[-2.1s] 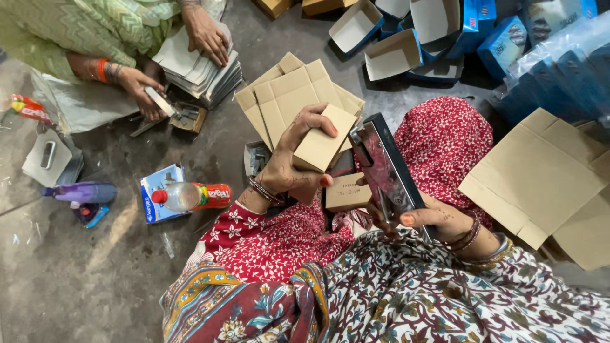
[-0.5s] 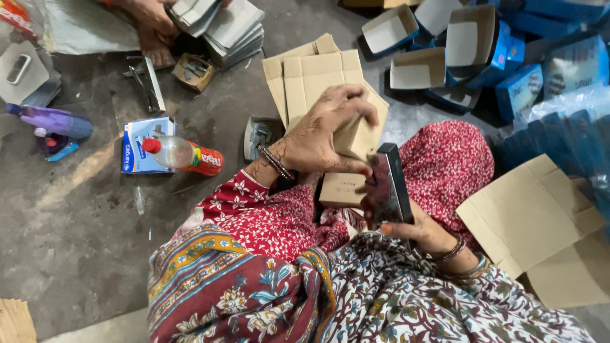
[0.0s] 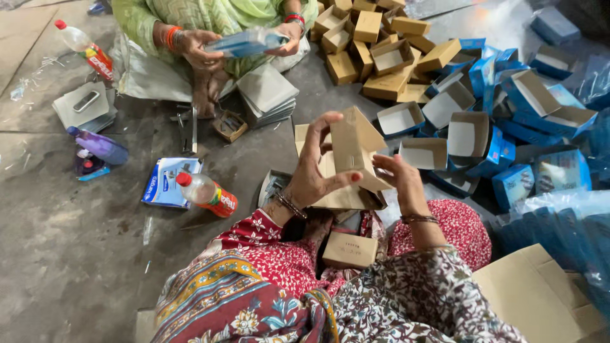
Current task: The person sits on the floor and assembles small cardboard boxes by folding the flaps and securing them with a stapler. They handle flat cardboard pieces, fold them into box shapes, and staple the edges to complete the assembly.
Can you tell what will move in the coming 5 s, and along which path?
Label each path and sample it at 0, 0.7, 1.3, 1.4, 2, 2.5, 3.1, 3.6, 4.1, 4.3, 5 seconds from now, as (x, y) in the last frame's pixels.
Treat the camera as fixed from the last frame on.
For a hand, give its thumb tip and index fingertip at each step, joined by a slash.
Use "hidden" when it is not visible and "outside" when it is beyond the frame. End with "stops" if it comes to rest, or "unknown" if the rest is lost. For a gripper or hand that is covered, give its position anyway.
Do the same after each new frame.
black and chrome stapler: (375, 196) (355, 152) (355, 152) (355, 152) (355, 152) (355, 152) (369, 174) (454, 223) (429, 237) (428, 238) (403, 265)
brown cardboard box: (355, 157) (381, 223) (382, 210) (385, 207) (371, 206) (370, 209) (351, 178) (377, 176) (388, 190) (390, 196) (385, 209)
left hand: (362, 177)/(341, 114) (361, 206)/(413, 183) (368, 189)/(391, 178) (370, 186)/(390, 173) (367, 185)/(392, 158) (366, 180)/(372, 183) (340, 167)/(350, 136) (369, 196)/(379, 158) (380, 230)/(396, 187) (382, 237)/(400, 194) (375, 242)/(397, 205)
right hand: (384, 157)/(374, 152) (416, 209)/(404, 195) (441, 191)/(424, 170) (452, 193)/(431, 168) (391, 195)/(402, 179) (394, 175)/(397, 169) (365, 194)/(380, 168) (455, 271)/(408, 224) (428, 281)/(391, 256) (423, 280)/(394, 250) (401, 314)/(380, 276)

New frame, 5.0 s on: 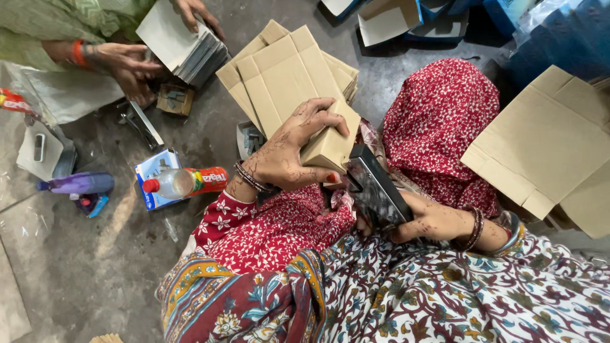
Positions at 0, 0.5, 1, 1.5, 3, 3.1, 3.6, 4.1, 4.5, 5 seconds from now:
black and chrome stapler: (377, 188) (380, 183) (367, 85) (330, 84) hidden hidden (263, 85) (263, 85) (263, 85) (315, 86)
brown cardboard box: (331, 141) (332, 135) (326, 173) stops
brown cardboard box: (286, 76) (286, 76) (272, 101) (271, 101) (312, 111) (318, 121) (326, 142) (331, 144) (276, 132) (266, 124)
left hand: (335, 183)/(342, 129) (341, 172)/(341, 123) (272, 120)/(253, 94) (278, 125)/(252, 94) (278, 88)/(252, 50) (285, 95)/(273, 59) (302, 87)/(320, 74) (318, 128)/(310, 66) (263, 127)/(266, 67) (270, 129)/(264, 69)
right hand: (395, 234)/(364, 204) (388, 226)/(367, 202) (363, 130)/(349, 104) (329, 119)/(326, 99) (376, 61)/(371, 17) (372, 75)/(380, 20) (355, 107)/(349, 70) (336, 92)/(340, 77) (322, 81)/(316, 48) (308, 108)/(325, 79)

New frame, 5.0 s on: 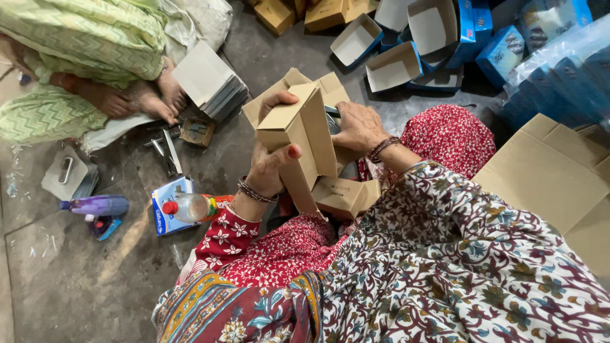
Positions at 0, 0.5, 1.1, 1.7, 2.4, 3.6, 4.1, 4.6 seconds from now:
black and chrome stapler: (333, 120) (406, 170) (400, 178) (390, 208) (333, 126) (329, 117) stops
brown cardboard box: (298, 143) (327, 146) (350, 160) (351, 161) (292, 109) (358, 165) (348, 177) (347, 183)
left hand: (297, 150)/(294, 101) (339, 189)/(335, 135) (357, 207)/(362, 158) (358, 209)/(365, 158) (312, 138)/(258, 83) (331, 149)/(351, 131) (338, 147)/(344, 118) (334, 148)/(359, 124)
right hand: (325, 139)/(342, 115) (441, 216)/(379, 179) (414, 226)/(388, 214) (396, 260)/(381, 241) (338, 152)/(341, 114) (414, 131)/(383, 129) (361, 161)/(369, 141) (360, 135)/(364, 126)

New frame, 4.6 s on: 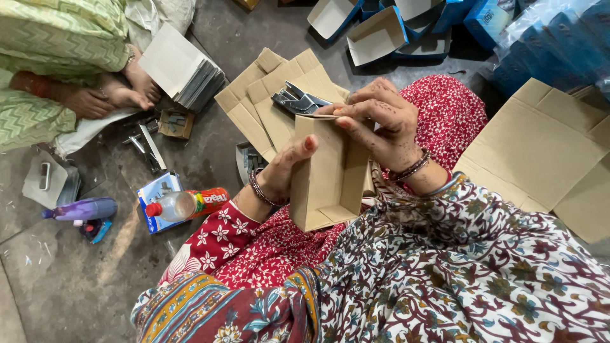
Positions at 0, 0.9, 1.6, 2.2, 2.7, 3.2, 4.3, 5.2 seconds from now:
black and chrome stapler: (301, 102) (365, 129) (421, 166) (401, 171) (385, 176) (372, 201) (334, 101) (195, 141)
brown cardboard box: (329, 171) (290, 126) (317, 134) (334, 145) (340, 153) (335, 154) (281, 234) (281, 234)
brown cardboard box: (291, 91) (291, 91) (291, 91) (291, 91) (291, 91) (291, 91) (280, 106) (323, 122)
left hand: (309, 136)/(338, 106) (305, 171)/(295, 108) (324, 177)/(320, 117) (334, 196)/(339, 137) (339, 197)/(346, 142) (340, 195)/(347, 145) (270, 120)/(241, 100) (287, 116)/(276, 91)
right hand: (339, 118)/(342, 108) (380, 127)/(354, 136) (425, 179)/(376, 173) (415, 227)/(370, 196) (394, 231)/(369, 208) (374, 249)/(368, 237) (343, 136)/(337, 114) (377, 69)/(375, 41)

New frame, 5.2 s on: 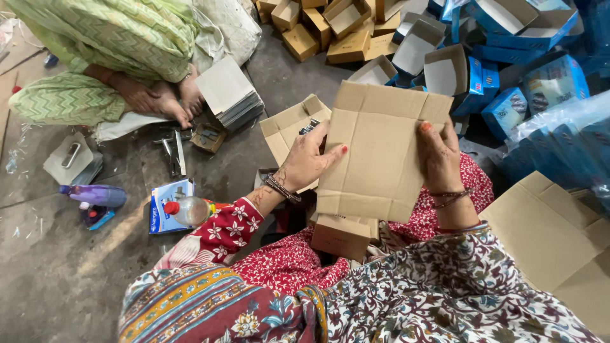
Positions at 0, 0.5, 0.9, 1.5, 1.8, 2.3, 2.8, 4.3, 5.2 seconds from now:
black and chrome stapler: (309, 128) (309, 128) (309, 128) (309, 128) (309, 128) (360, 148) (380, 142) (408, 220) (374, 169)
brown cardboard box: (379, 152) (385, 184) (380, 187) (373, 193) (371, 188) (330, 169) (341, 161) (390, 180) (338, 113)
left hand: (342, 142)/(337, 120) (350, 149)/(357, 140) (382, 146)/(387, 144) (370, 154)/(374, 121) (383, 163)/(398, 120) (316, 132)/(327, 107) (323, 152)/(338, 117) (367, 225)/(381, 183) (361, 150)/(329, 95)
right hand: (426, 124)/(427, 102) (434, 144)/(434, 134) (410, 152)/(408, 143) (385, 148)/(399, 143) (412, 137)/(412, 132) (348, 147)/(354, 122) (372, 153)/(377, 141) (402, 275)/(382, 230) (367, 206)/(375, 166)

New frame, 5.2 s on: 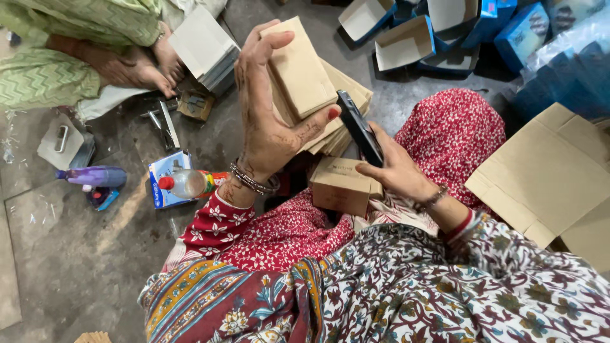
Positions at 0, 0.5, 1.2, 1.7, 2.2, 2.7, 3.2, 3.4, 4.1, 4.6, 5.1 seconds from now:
black and chrome stapler: (359, 131) (336, 119) (293, 97) (293, 97) (293, 97) (293, 97) (340, 116) (358, 123) (421, 148) (412, 158) (390, 160)
brown cardboard box: (299, 71) (334, 72) (361, 161) (360, 139) (345, 156) (335, 148) (304, 129) (306, 123) (336, 118) (346, 124) (353, 135)
left hand: (338, 112)/(289, 48) (339, 115)/(272, 22) (342, 139)/(386, 121) (340, 113)/(352, 78) (354, 114)/(356, 83) (321, 110)/(344, 102) (274, 101)/(304, 67) (286, 107)/(308, 69) (336, 156)/(342, 106) (353, 174)/(357, 118) (360, 186)/(369, 130)
right hand: (357, 170)/(363, 125) (387, 79)/(363, 87) (406, 125)/(378, 114) (388, 133)/(393, 105) (365, 115)/(368, 102) (358, 92)/(354, 76) (339, 126)/(340, 93) (336, 124)/(345, 94) (443, 186)/(386, 154) (431, 202)/(385, 178) (387, 211)/(376, 207)

